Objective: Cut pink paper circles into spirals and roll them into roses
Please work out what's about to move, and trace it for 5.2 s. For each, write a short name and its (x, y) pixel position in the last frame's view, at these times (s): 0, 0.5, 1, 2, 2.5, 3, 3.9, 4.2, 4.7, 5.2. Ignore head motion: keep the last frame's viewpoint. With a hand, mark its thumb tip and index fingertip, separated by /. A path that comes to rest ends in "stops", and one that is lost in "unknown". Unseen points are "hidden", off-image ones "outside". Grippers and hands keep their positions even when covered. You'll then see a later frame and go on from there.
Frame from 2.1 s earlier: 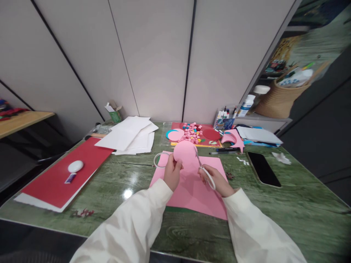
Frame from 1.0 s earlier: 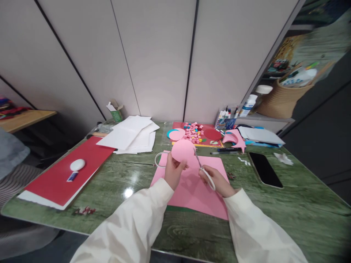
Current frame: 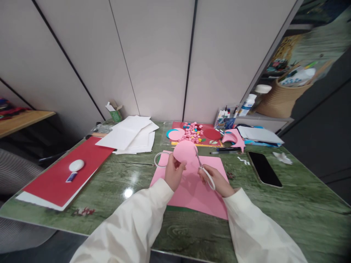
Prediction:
left hand: (186, 161)/(181, 157) (184, 160)/(182, 157) (187, 162)/(184, 158) (181, 159)/(180, 157) (183, 161)/(183, 160) (179, 158)/(180, 157) (186, 163)/(183, 160) stops

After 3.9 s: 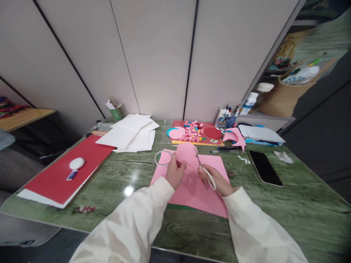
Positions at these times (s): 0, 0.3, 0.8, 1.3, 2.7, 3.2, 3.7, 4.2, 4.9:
left hand: (186, 162)/(183, 158) (185, 162)/(183, 158) (184, 160)/(182, 158) (185, 160)/(182, 157) (182, 159)/(180, 156) (182, 160)/(182, 160) (181, 159)/(180, 157) (179, 157)/(179, 155) (185, 162)/(183, 156)

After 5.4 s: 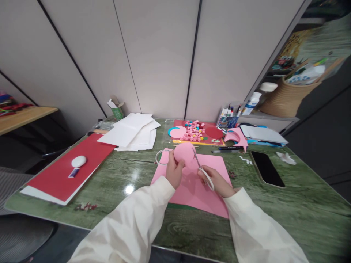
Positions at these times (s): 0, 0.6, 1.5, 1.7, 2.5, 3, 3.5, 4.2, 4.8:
right hand: (198, 173)/(200, 177) (199, 171)/(200, 176) (199, 173)/(203, 178) (198, 172)/(203, 178) (202, 175)/(207, 179) (203, 170)/(209, 175) stops

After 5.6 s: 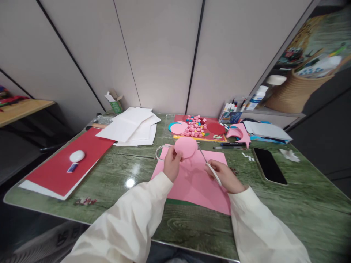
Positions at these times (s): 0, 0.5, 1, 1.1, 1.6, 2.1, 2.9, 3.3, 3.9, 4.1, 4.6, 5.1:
white-handled scissors: (210, 167) (210, 166) (210, 166) (211, 167) (210, 166) (210, 166) (211, 166) (210, 166) (210, 166) (210, 165) (233, 161) (234, 160)
right hand: (204, 168)/(210, 173) (204, 167)/(210, 172) (204, 168)/(210, 172) (204, 168)/(210, 172) (204, 167)/(209, 172) (204, 167)/(210, 173) (204, 167)/(210, 172) (204, 168)/(210, 173) (205, 169)/(211, 172) (207, 167)/(212, 171) (242, 153)/(232, 159) (241, 152)/(232, 155)

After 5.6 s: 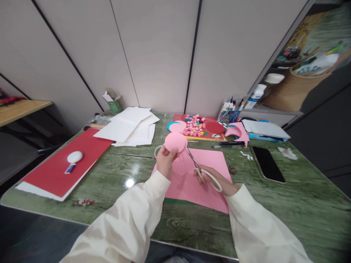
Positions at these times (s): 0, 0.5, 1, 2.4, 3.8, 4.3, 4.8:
pink paper circle: (176, 143) (184, 147) (185, 148) (182, 146) (183, 147) (183, 147) (187, 149)
left hand: (177, 148)/(173, 145) (185, 153)/(178, 148) (186, 154)/(180, 149) (181, 151)/(177, 147) (181, 151)/(177, 146) (179, 150)/(176, 145) (184, 152)/(179, 147)
right hand: (201, 173)/(196, 177) (204, 167)/(199, 171) stops

